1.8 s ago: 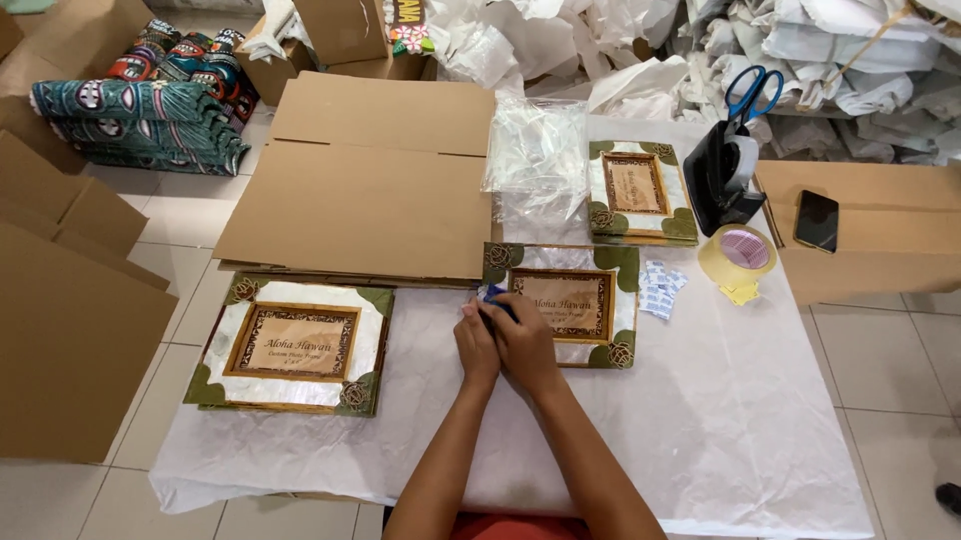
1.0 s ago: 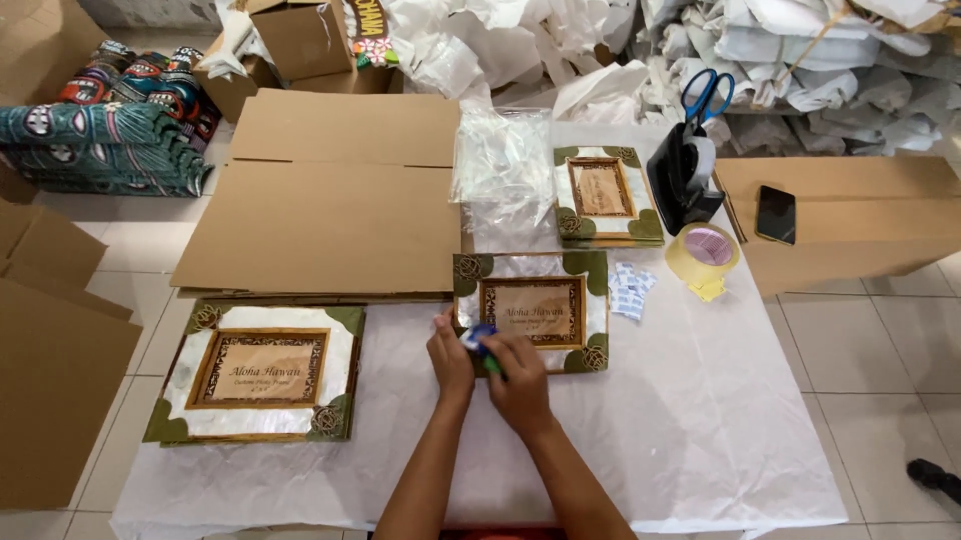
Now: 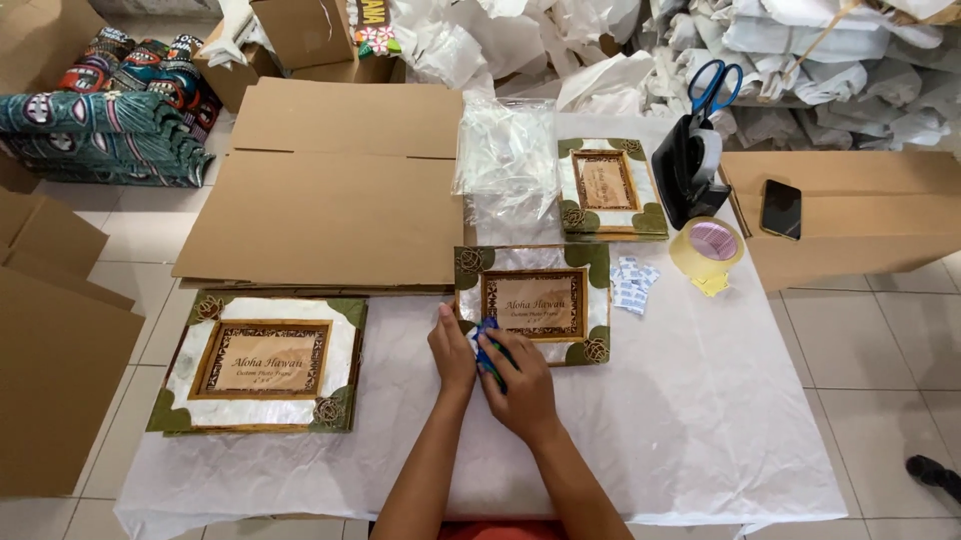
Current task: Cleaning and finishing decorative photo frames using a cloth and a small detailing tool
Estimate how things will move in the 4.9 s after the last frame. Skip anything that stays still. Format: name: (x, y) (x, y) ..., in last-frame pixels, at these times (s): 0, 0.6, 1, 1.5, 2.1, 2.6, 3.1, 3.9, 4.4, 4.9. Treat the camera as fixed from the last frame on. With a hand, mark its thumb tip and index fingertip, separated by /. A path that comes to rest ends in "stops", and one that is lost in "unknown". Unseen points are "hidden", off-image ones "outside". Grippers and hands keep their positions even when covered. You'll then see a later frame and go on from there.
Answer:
blue and green cleaning cloth: (486, 343) (503, 341) (574, 339) (566, 334) (595, 331) (551, 333) (588, 327) (558, 337) (536, 339) (556, 347)
left hand: (439, 306)/(466, 295) (438, 305)/(463, 294) (443, 307)/(464, 296) (448, 306)/(468, 304) (459, 302)/(471, 311) stops
right hand: (486, 361)/(474, 337) (516, 352)/(504, 335) (581, 353)/(575, 331) (573, 352)/(570, 327) (597, 346)/(599, 321) (548, 354)/(540, 329) (572, 346)/(586, 317) (578, 357)/(576, 325) (537, 353)/(539, 332) (568, 353)/(552, 339)

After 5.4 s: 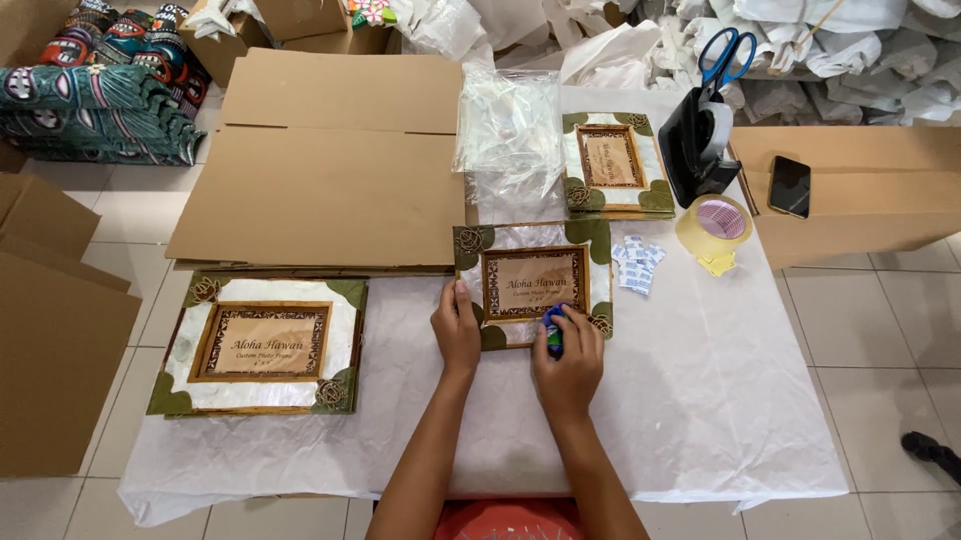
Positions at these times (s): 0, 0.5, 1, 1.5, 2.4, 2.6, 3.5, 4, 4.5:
blue and green cleaning cloth: (554, 326) (514, 313) (565, 305) (524, 306) (565, 301) (538, 299) (564, 293) (514, 302) (539, 297)
right hand: (549, 329)/(550, 321) (518, 331)/(502, 322) (568, 325)/(560, 303) (526, 325)/(514, 310) (569, 322)/(558, 299) (537, 324)/(522, 304) (546, 321)/(548, 287) (512, 332)/(491, 306) (539, 325)/(526, 292)

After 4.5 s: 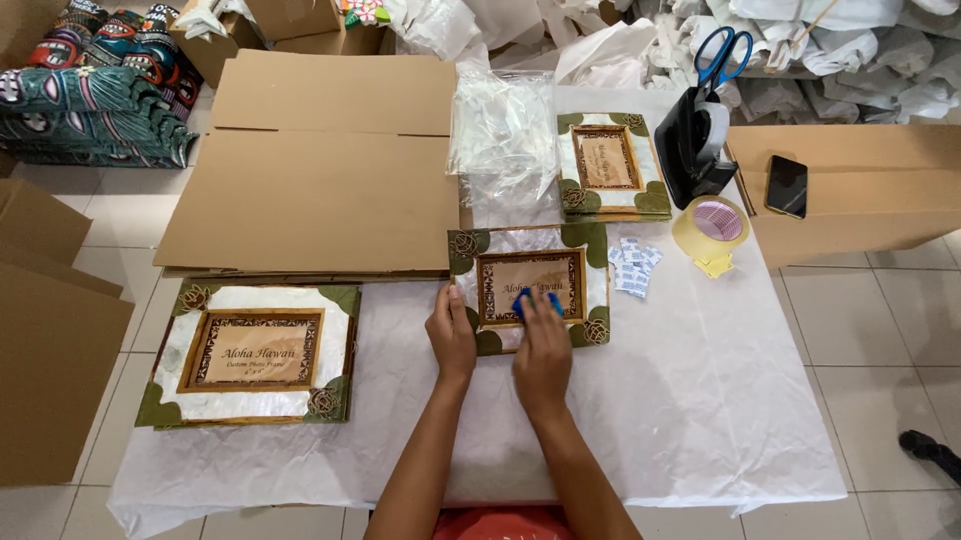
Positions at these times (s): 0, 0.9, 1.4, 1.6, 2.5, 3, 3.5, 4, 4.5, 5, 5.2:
blue and green cleaning cloth: (535, 301) (523, 302) (511, 308) (549, 300) (510, 313) (543, 291) (502, 306) (547, 278) (499, 301) (548, 280) (514, 291)
right hand: (534, 330)/(522, 296) (523, 329)/(509, 298) (507, 331)/(489, 315) (554, 318)/(553, 288) (495, 339)/(478, 318) (527, 313)/(539, 281) (493, 335)/(477, 314) (527, 308)/(542, 275) (492, 331)/(479, 304) (535, 310)/(533, 279) (498, 322)/(494, 288)

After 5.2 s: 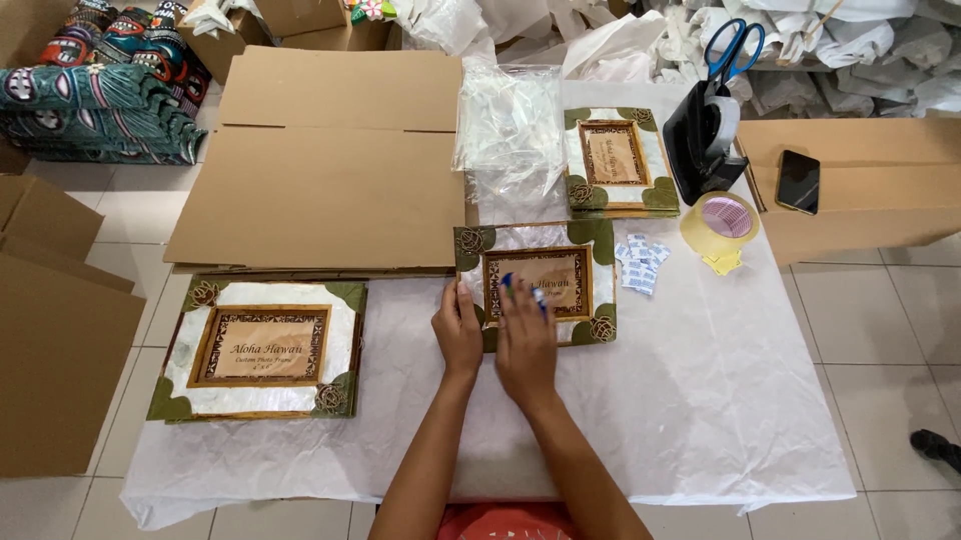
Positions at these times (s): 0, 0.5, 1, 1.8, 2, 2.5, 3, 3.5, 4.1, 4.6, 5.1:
blue and green cleaning cloth: (520, 288) (542, 285) (541, 277) (561, 277) (573, 273) (519, 279) (501, 295) (565, 278) (517, 284) (541, 285) (509, 290)
right hand: (504, 319)/(499, 285) (544, 309)/(538, 283) (510, 307)/(525, 271) (540, 306)/(545, 279) (527, 300)/(551, 267) (485, 320)/(497, 282) (500, 326)/(495, 294) (520, 301)/(537, 265) (489, 321)/(496, 282) (504, 310)/(527, 276) (484, 326)/(489, 290)

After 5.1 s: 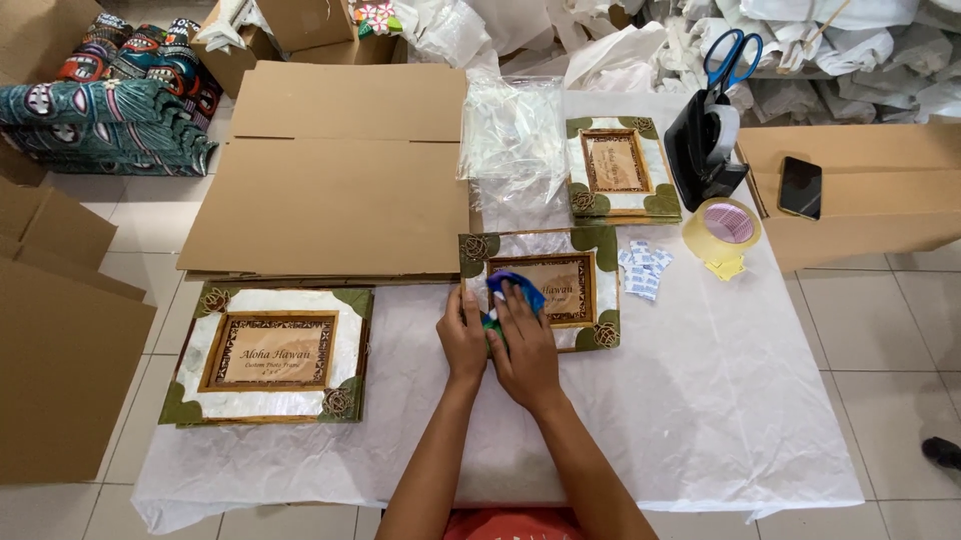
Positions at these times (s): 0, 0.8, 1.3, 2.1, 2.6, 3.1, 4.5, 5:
blue and green cleaning cloth: (512, 294) (504, 289) (488, 297) (488, 277) (495, 277) (506, 253) (587, 282) (589, 281)
left hand: (468, 292)/(470, 284) (459, 294)/(475, 293) (448, 299)/(477, 301) (443, 297)/(474, 282) (448, 296)/(476, 286) (449, 294)/(475, 283) (463, 291)/(479, 303) (463, 292)/(477, 310)
right hand: (488, 330)/(492, 295) (485, 324)/(483, 288) (480, 332)/(463, 305) (465, 314)/(461, 280) (473, 308)/(481, 272) (484, 276)/(497, 239) (567, 306)/(594, 275) (576, 307)/(596, 276)

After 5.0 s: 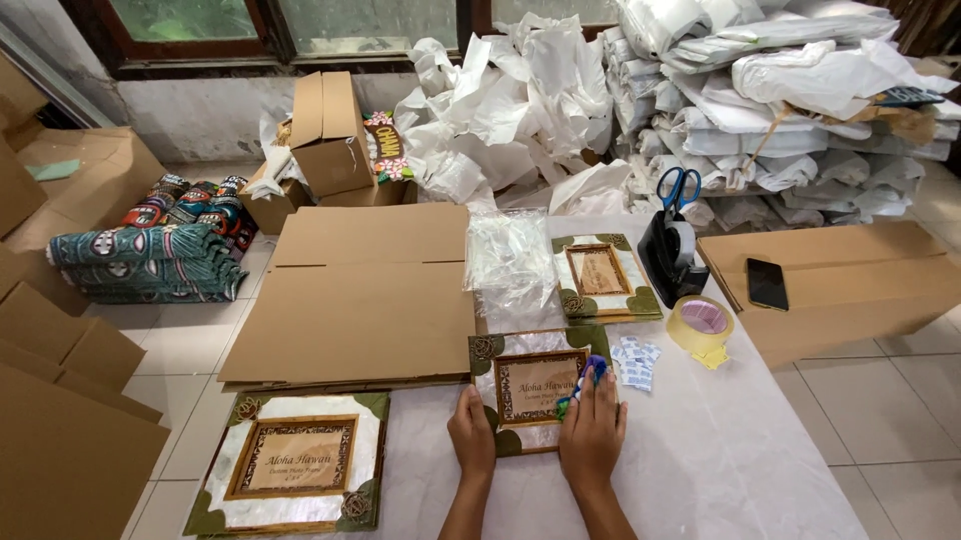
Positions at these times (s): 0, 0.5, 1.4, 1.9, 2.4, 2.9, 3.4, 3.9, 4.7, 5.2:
blue and green cleaning cloth: (586, 378) (588, 380) (587, 380) (587, 382) (589, 409) (593, 373) (580, 405) (531, 412) (546, 344) (537, 345)
left hand: (472, 393)/(486, 411) (472, 393)/(485, 412) (473, 394)/(487, 406) (473, 393)/(487, 411) (473, 393)/(487, 407) (474, 393)/(486, 410) (475, 393)/(487, 404) (477, 395)/(484, 391) (475, 392)/(483, 386) (475, 393)/(489, 400)
right hand: (577, 403)/(591, 373) (580, 404)/(591, 373) (579, 405)/(592, 373) (579, 404)/(592, 374) (581, 436)/(588, 405) (582, 393)/(597, 362) (568, 432)/(569, 407) (525, 451)/(513, 417) (516, 370)/(534, 334) (520, 375)/(525, 337)

